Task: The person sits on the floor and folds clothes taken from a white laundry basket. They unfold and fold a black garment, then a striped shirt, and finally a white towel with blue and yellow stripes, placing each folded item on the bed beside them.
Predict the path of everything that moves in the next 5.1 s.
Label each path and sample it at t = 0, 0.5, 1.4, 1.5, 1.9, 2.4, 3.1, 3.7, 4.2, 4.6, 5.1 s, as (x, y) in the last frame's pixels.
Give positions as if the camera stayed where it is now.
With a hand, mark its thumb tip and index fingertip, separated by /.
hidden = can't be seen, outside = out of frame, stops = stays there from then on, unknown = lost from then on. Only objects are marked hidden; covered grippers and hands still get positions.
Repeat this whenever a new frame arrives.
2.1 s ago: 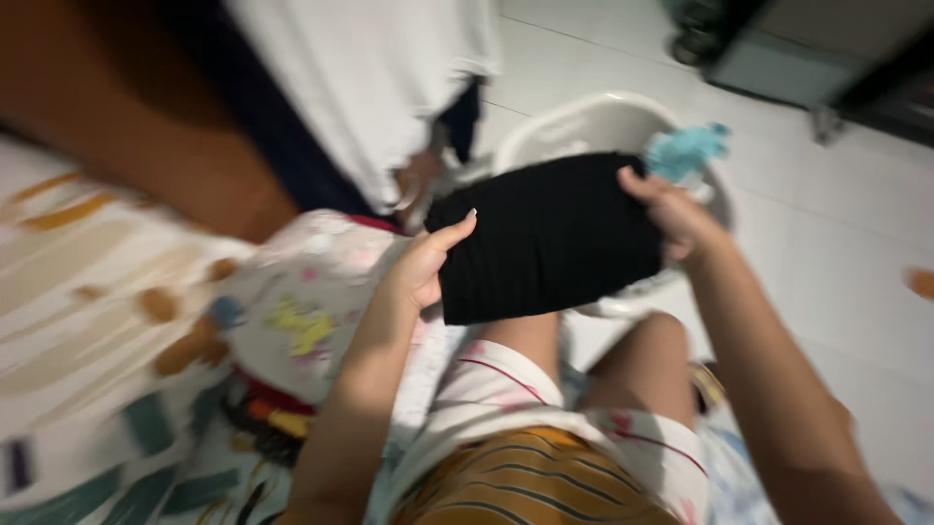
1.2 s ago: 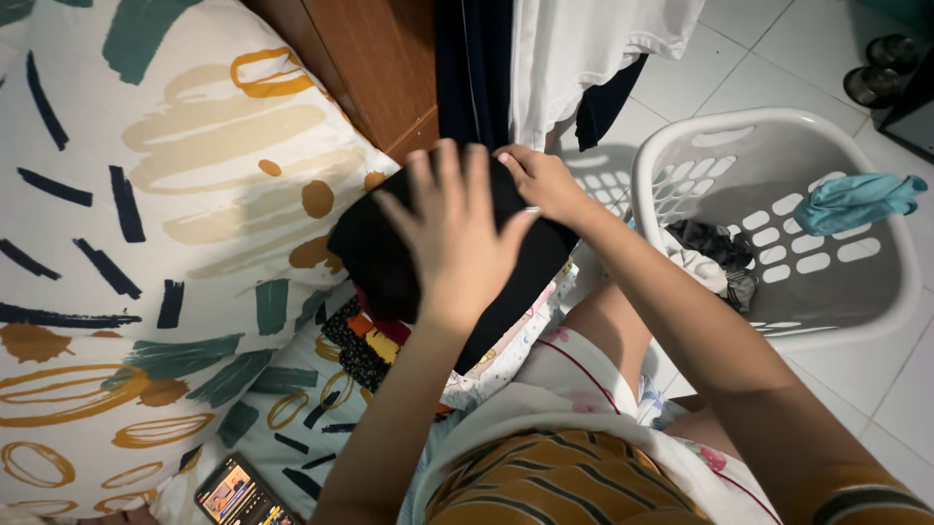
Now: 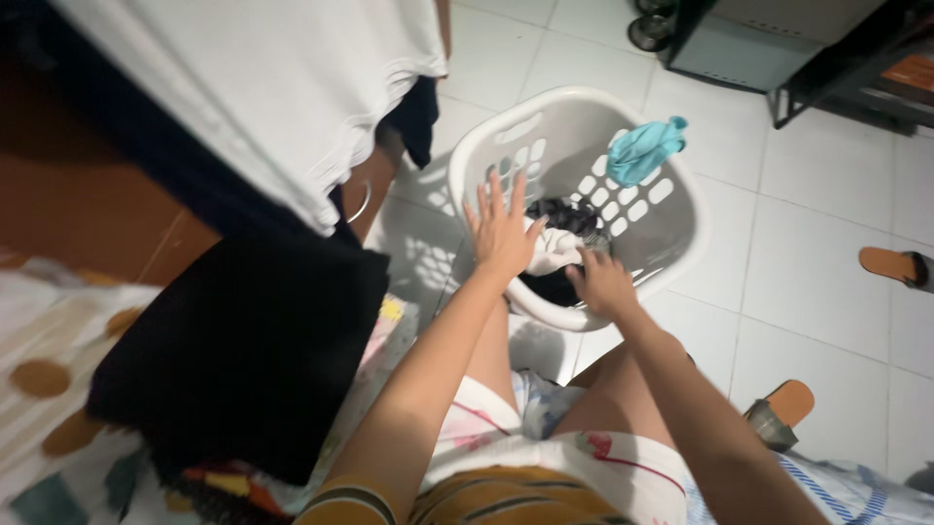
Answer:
white laundry basket: (578, 204) (578, 204) (572, 206) (572, 215) (565, 246) (579, 248) (598, 246) (580, 229) stops
bunch of pink, black and teal clothes: (555, 251) (555, 251) (555, 251) (555, 251) (555, 251) (565, 178) (551, 251) stops
black-and-white striped cloth: hidden hidden hidden hidden hidden (566, 273) (568, 253) (631, 222) (605, 285) (625, 310) (892, 428)
left hand: (542, 224)/(519, 177) (538, 234)/(517, 184) (544, 255)/(518, 255) (550, 289)/(518, 292) (509, 227)/(515, 198) (505, 232)/(510, 189) (527, 221)/(531, 201) (566, 205)/(572, 196) (543, 184)/(605, 215) (635, 251)/(646, 244) (808, 456)/(786, 465)
right hand: (565, 271)/(579, 246) (602, 244)/(623, 218) (584, 285)/(589, 277) (604, 315)/(610, 308) (563, 295)/(555, 278) (585, 207)/(585, 189) (589, 236)/(589, 229) (710, 167)/(699, 178) (690, 227)/(657, 228) (729, 279)/(755, 244) outside

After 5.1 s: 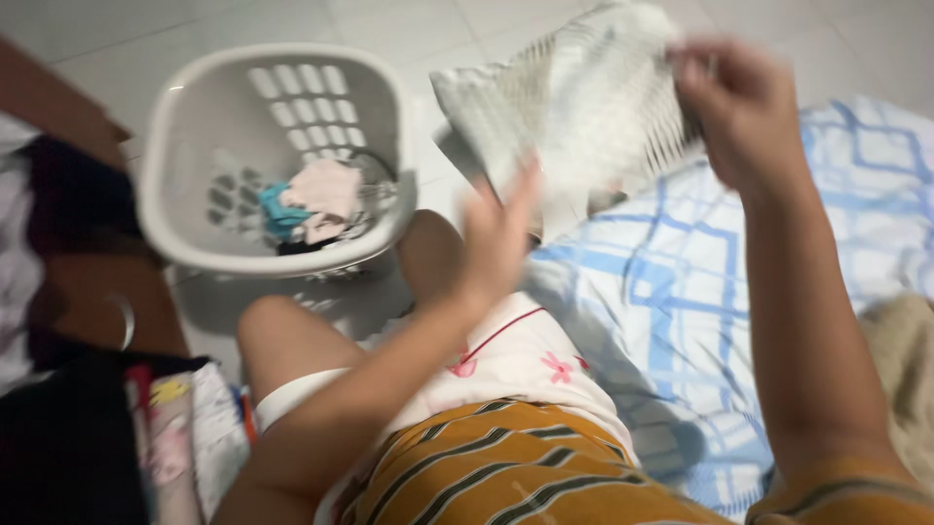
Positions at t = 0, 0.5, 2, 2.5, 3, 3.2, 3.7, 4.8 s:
white laundry basket: (277, 160) (277, 160) (277, 160) (277, 160) (277, 160) (277, 160) (309, 137) (20, 88)
black-and-white striped cloth: (569, 117) (624, 297) (682, 293) (652, 266) stops
white cloth with blue and yellow stripes: (343, 220) (343, 220) (343, 220) (343, 220) (343, 220) (354, 229) (214, 127) (284, 66)
left hand: (529, 183)/(535, 203) (613, 349)/(615, 358) (665, 317)/(663, 262) (392, 172)/(361, 134) (286, 205)/(262, 178) (283, 204)/(260, 175) (323, 209)/(304, 174) outside
right hand: (684, 87)/(678, 76) (694, 273)/(695, 247) (671, 280)/(690, 245) (491, 192)/(490, 148) (406, 225)/(403, 224) (421, 261)/(406, 259) (341, 184)/(335, 188) outside

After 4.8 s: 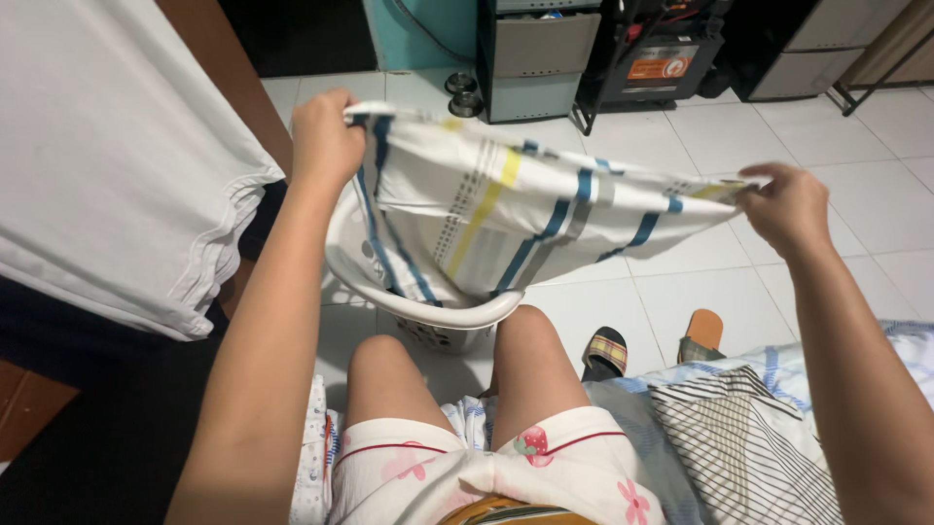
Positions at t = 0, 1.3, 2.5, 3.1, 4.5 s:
white cloth with blue and yellow stripes: (511, 204) (496, 286) (477, 261) (477, 326) (500, 253)
left hand: (356, 118)/(358, 108) (338, 221)/(346, 220) (293, 338)/(294, 351) (337, 344)/(333, 339) (392, 244)/(382, 230)
right hand: (742, 198)/(745, 174) (659, 215)/(647, 217) (689, 281)/(693, 292) (621, 313)/(633, 305) (635, 191)/(636, 180)

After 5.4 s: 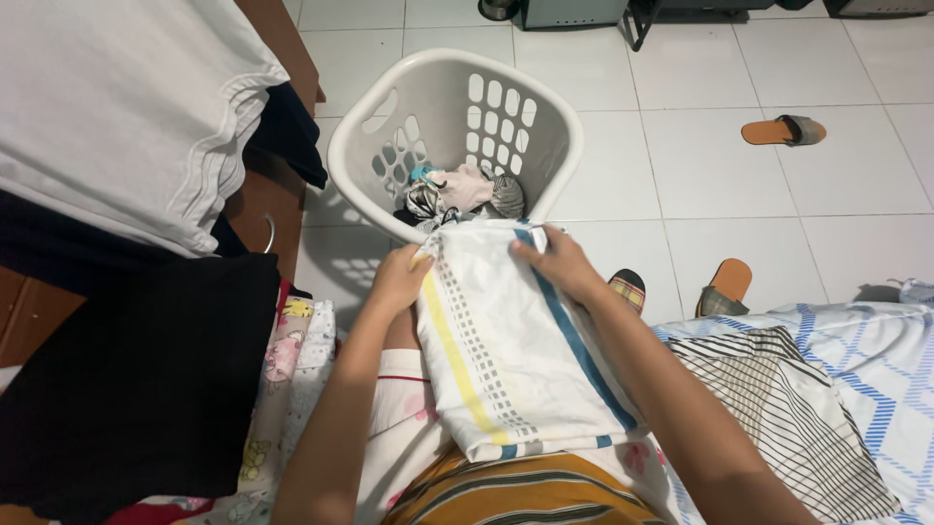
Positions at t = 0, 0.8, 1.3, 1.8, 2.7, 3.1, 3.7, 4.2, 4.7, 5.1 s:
white cloth with blue and yellow stripes: (514, 343) (547, 310) (564, 124) (484, 284) (492, 285) (502, 290) (559, 281) outside (838, 455) (840, 449)
left hand: (433, 257)/(422, 246) (496, 284)/(469, 282) (495, 162)/(477, 134) (453, 369)/(433, 283) (428, 297)/(437, 310) (501, 288)/(487, 251) (577, 287)/(568, 273) (783, 273)/(849, 308) (734, 385)/(698, 362) (727, 357)/(699, 350)
right hand: (519, 247)/(534, 239) (579, 246)/(599, 244) (683, 127)/(655, 128) (565, 353)/(555, 299) (555, 271)/(582, 242) (515, 272)/(519, 234) (609, 239)/(608, 212) outside/(927, 296) (834, 421)/(847, 408) (858, 481)/(875, 452)

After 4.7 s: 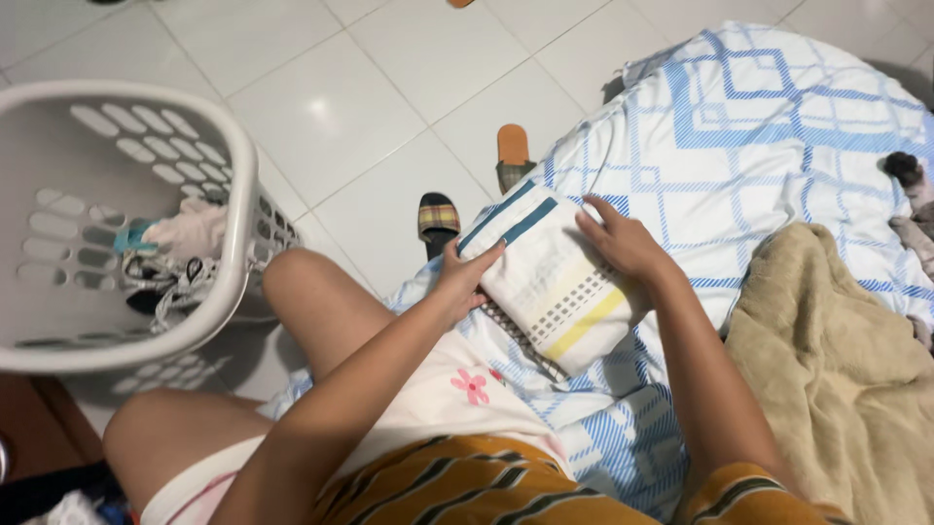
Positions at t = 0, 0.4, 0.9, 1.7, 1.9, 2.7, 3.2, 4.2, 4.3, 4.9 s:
white laundry basket: (124, 226) (124, 226) (124, 226) (124, 226) (124, 226) (124, 226) (124, 226) (176, 174) (178, 186) outside
white cloth with blue and yellow stripes: (555, 274) (554, 269) (548, 267) (598, 263) (602, 269) (509, 337) stops
black-and-white striped cloth: (172, 284) (172, 284) (172, 284) (172, 284) (172, 284) (172, 284) (257, 254) (178, 178) (88, 138) (132, 137)
left hand: (500, 249)/(476, 244) (484, 229)/(471, 234) (482, 226)/(464, 234) (540, 231)/(515, 227) (543, 234)/(517, 218) (215, 243)/(180, 215) (132, 292)/(80, 263) (277, 253)/(274, 247) (290, 252)/(289, 255) (150, 105)/(163, 86)
right hand: (580, 226)/(591, 203) (611, 263)/(620, 227) (556, 268)/(584, 227) (644, 226)/(662, 198) (602, 232)/(626, 198) (332, 211)/(331, 162) (272, 285)/(265, 265) (201, 79)/(217, 104) (118, 11)/(129, 41) outside

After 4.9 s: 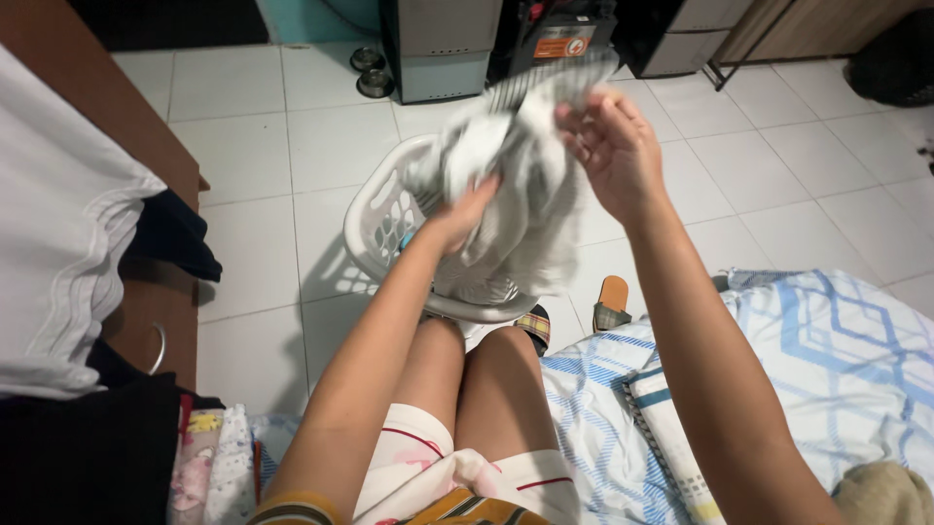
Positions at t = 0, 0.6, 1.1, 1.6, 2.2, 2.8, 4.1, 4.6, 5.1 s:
black-and-white striped cloth: (511, 190) (463, 322) (474, 311) (444, 300) (487, 277) (467, 358) (475, 340) (450, 283) (467, 341)
left hand: (496, 172)/(494, 163) (503, 321)/(490, 265) (455, 255)/(466, 263) (372, 159)/(403, 180) (439, 302)/(447, 268) (456, 275)/(451, 277) (453, 255)/(481, 265) (334, 196)/(386, 201) (424, 309)/(433, 301)
right hand: (593, 115)/(587, 109) (533, 271)/(519, 268) (602, 278)/(589, 277) (503, 321)/(497, 303) (564, 290)/(567, 274) (499, 382)/(501, 369) (563, 269)/(583, 236) (592, 330)/(603, 335) (517, 341)/(523, 315)

